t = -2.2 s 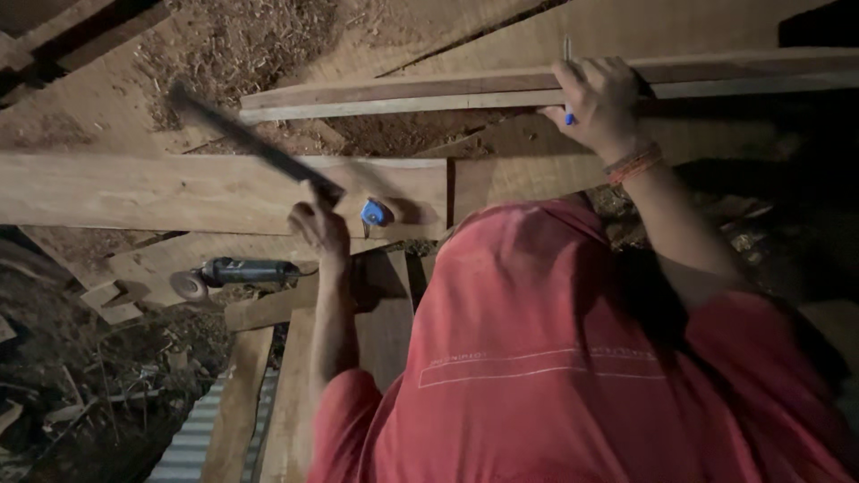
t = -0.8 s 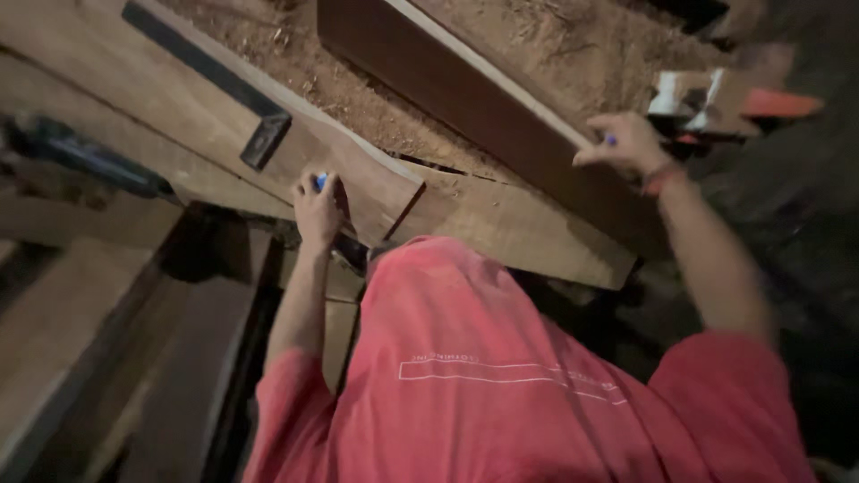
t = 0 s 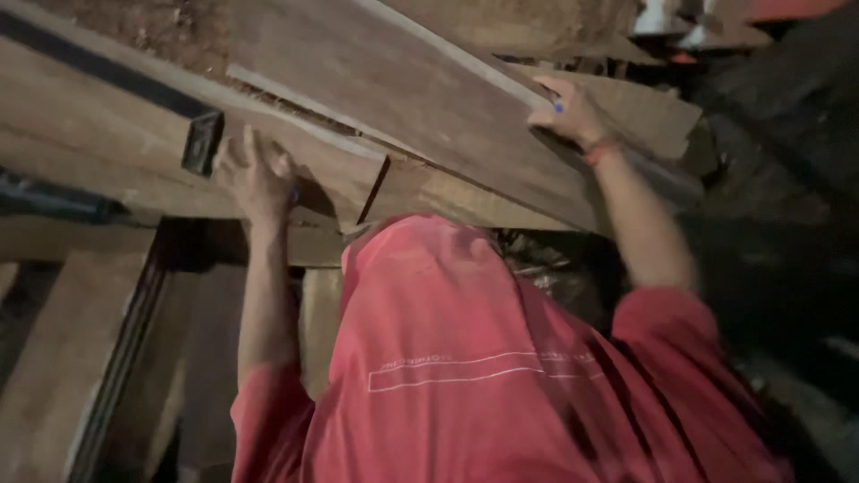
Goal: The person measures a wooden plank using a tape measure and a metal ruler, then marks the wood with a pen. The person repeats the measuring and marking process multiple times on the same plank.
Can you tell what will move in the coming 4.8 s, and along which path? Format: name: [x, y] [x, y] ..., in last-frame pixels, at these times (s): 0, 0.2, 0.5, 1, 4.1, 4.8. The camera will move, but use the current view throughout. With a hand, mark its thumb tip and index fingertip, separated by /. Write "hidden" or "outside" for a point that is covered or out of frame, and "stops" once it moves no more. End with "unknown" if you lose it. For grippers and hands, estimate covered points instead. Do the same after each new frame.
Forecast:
pen with blue cap: [554, 99] [538, 107] [531, 126] [524, 125] [499, 170] [486, 131]
brown plank with pale edges: [450, 107] [452, 109] [444, 114] [446, 145] [468, 150] [474, 152]
brown wooden plank: [490, 62] [527, 57] [588, 65] [584, 136] [580, 117] [580, 117]
left hand: [280, 159]/[247, 128] [224, 147]/[169, 114] [322, 122]/[281, 69] [393, 125]/[409, 79] [307, 104]/[284, 52] [287, 175]/[255, 153]
right hand: [528, 120]/[535, 80] [514, 115]/[529, 76] [504, 122]/[528, 85] [505, 125]/[517, 104] [501, 147]/[487, 134] [471, 122]/[469, 125]

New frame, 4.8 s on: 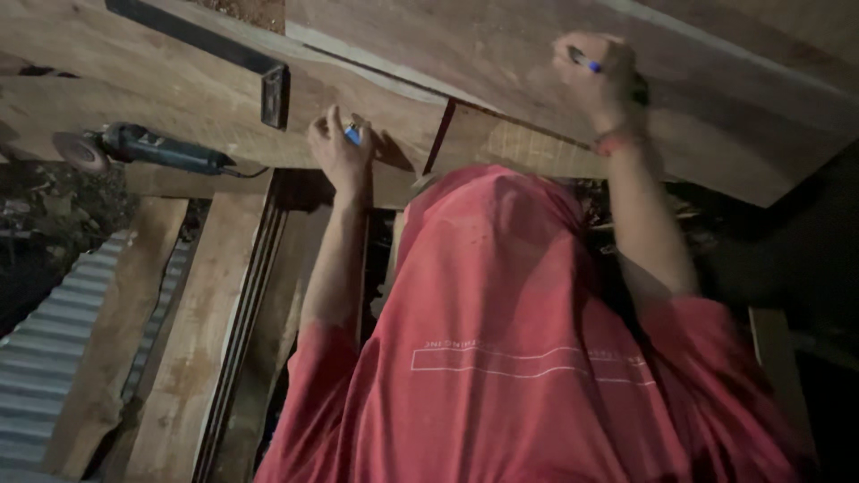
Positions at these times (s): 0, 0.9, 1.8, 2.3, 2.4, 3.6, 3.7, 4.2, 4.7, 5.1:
black metal try square: [204, 39] [204, 39] [204, 39] [204, 39] [204, 39] [157, 18] outside [474, 27] [511, 41] [500, 92]
pen with blue cap: [581, 59] [593, 52] [590, 168] [654, 159] [681, 133] [608, 167] [602, 159] [580, 122] [572, 175] [537, 215]
brown plank with pale edges: [564, 87] [550, 71] [556, 145] [580, 100] [606, 53] [629, 70] [610, 77] stops
left hand: [365, 125]/[334, 104] [391, 138]/[356, 120] [356, 85]/[326, 46] [341, 21]/[338, 4] outside [276, 79]/[232, 63] [311, 87]/[278, 60] [439, 119]/[470, 96] [454, 82]/[494, 69] [466, 72]/[495, 54]
right hand: [563, 49]/[560, 53] [569, 58]/outside [582, 174]/[586, 145] [647, 160]/[645, 139] [675, 124]/[680, 101] [615, 124]/[610, 98] [595, 129]/[592, 102] [589, 101]/[590, 67] [546, 180]/[572, 159] [519, 206]/[545, 195]

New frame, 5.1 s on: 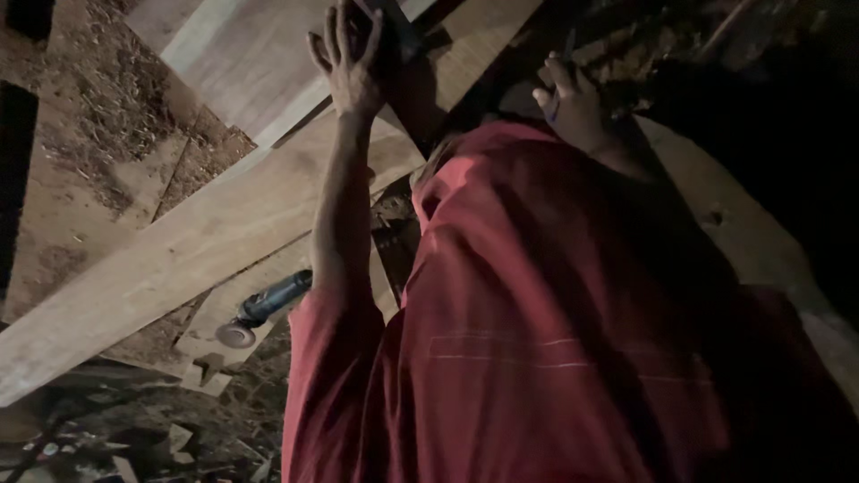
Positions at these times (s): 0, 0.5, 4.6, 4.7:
black metal try square: [400, 27] [400, 33] [385, 14] [386, 13]
pen with blue cap: [561, 81] [554, 109] [435, 2] [434, 1]
left hand: [384, 50]/[378, 10] [384, 50]/[373, 10] [385, 75]/[391, 25] [387, 74]/[391, 25]
right hand: [534, 92]/[549, 57] [534, 108]/[547, 80] unknown

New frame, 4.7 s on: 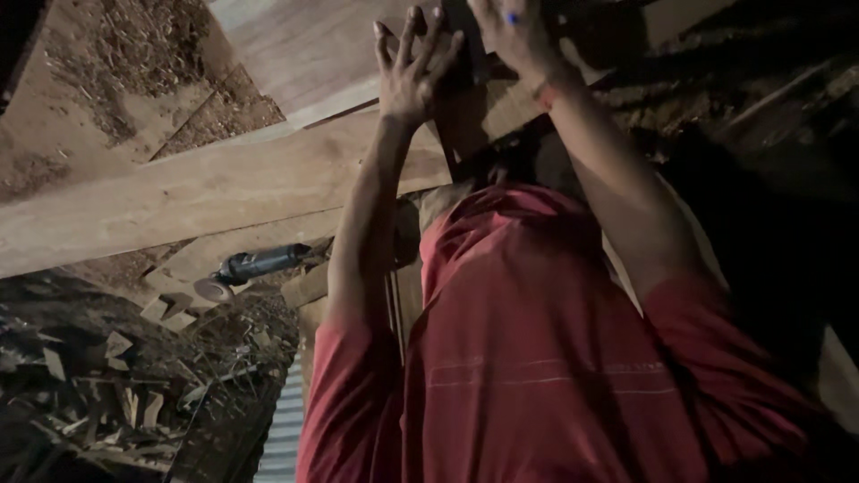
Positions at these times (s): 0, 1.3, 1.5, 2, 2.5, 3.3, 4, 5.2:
black metal try square: [468, 30] [406, 62] [451, 29] [454, 33] [455, 40] [453, 51] outside outside
pen with blue cap: [510, 13] [574, 91] [592, 103] [593, 120] [569, 127] [544, 109] outside outside
left hand: [440, 73]/[462, 29] [427, 147]/[430, 114] [438, 110]/[454, 68] [441, 95]/[463, 60] [440, 99]/[462, 71] [448, 105]/[460, 77] [452, 91]/[477, 64] [468, 64]/[486, 21]
right hand: [481, 38]/[483, 25] [546, 86]/[540, 82] [563, 97]/[558, 93] [563, 115]/[559, 111] [540, 122]/[538, 120] [518, 99]/[513, 94] outside outside

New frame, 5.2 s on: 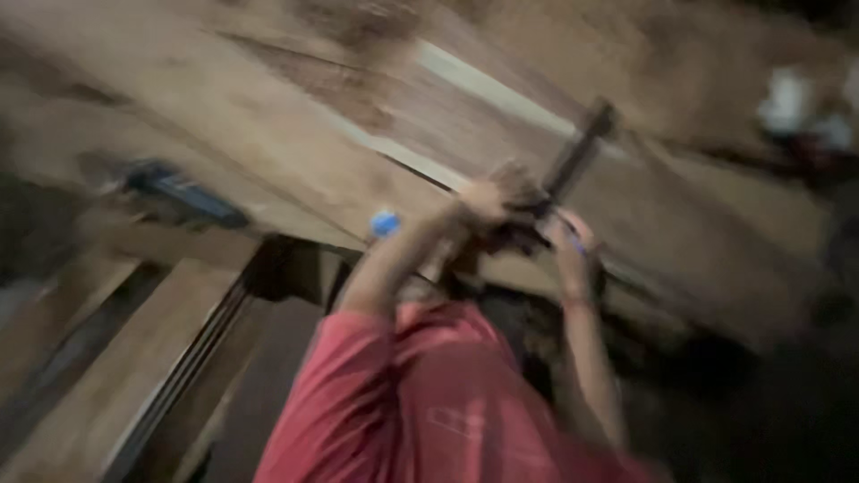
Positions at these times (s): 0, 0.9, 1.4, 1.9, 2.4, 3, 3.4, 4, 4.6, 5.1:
black metal try square: [574, 161] [553, 192] [569, 168] [559, 162] [551, 169] [533, 180] [395, 260] [371, 329] [375, 326] [372, 262]
pen with blue cap: [569, 232] [587, 228] [585, 222] [578, 226] [567, 256] [597, 246] [593, 245] [549, 232] [628, 263] [590, 244]
left hand: [508, 230]/[542, 223] [482, 250]/[524, 235] [516, 232]/[542, 223] [495, 224]/[539, 216] [512, 226]/[540, 213] [501, 228]/[519, 213] [425, 307]/[408, 283] [424, 328]/[380, 334] [414, 328]/[380, 329] [420, 308]/[391, 290]
right hand: [560, 220]/[560, 213] [576, 216]/[568, 221] [564, 211]/[559, 215] [565, 210]/[561, 219] [546, 236]/[548, 241] [575, 238]/[571, 237] [570, 239]/[569, 231] [512, 233]/[530, 228] [616, 257]/[616, 257] [588, 238]/[585, 235]

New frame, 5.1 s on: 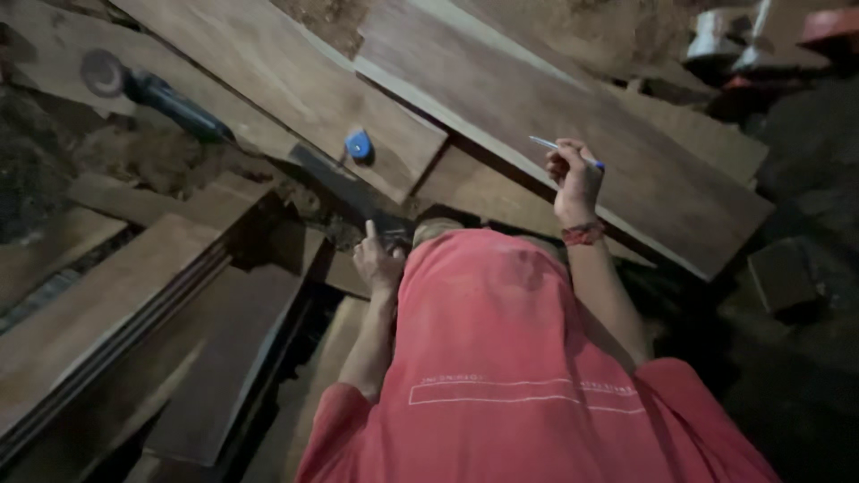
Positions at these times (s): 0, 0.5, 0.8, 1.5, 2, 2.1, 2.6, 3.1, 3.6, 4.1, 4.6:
black metal try square: [349, 190] [447, 99] [502, 94] [513, 104] [508, 112] [508, 109] [503, 119] stops
pen with blue cap: [566, 153] [569, 128] [568, 160] [558, 184] [558, 190] [557, 188] [555, 181] [557, 135] [552, 102] [552, 99] [518, 153]
left hand: [397, 246]/[367, 220] [427, 170]/[438, 135] [465, 168]/[480, 143] [456, 157]/[482, 151] [448, 164]/[478, 153] [457, 157]/[482, 152] [452, 160]/[481, 155] [464, 161]/[489, 151] [466, 162]/[492, 149] [462, 154]/[492, 148] [460, 156]/[490, 148]
right hand: [564, 145]/[561, 144] [568, 122]/[566, 119] [568, 152]/[567, 150] [558, 176]/[556, 175] [556, 181]/[553, 179] [556, 181]/[553, 179] [551, 174]/[553, 171] [553, 131]/[556, 126] [548, 102]/[557, 96] [549, 95]/[556, 85] [515, 152]/[518, 145]

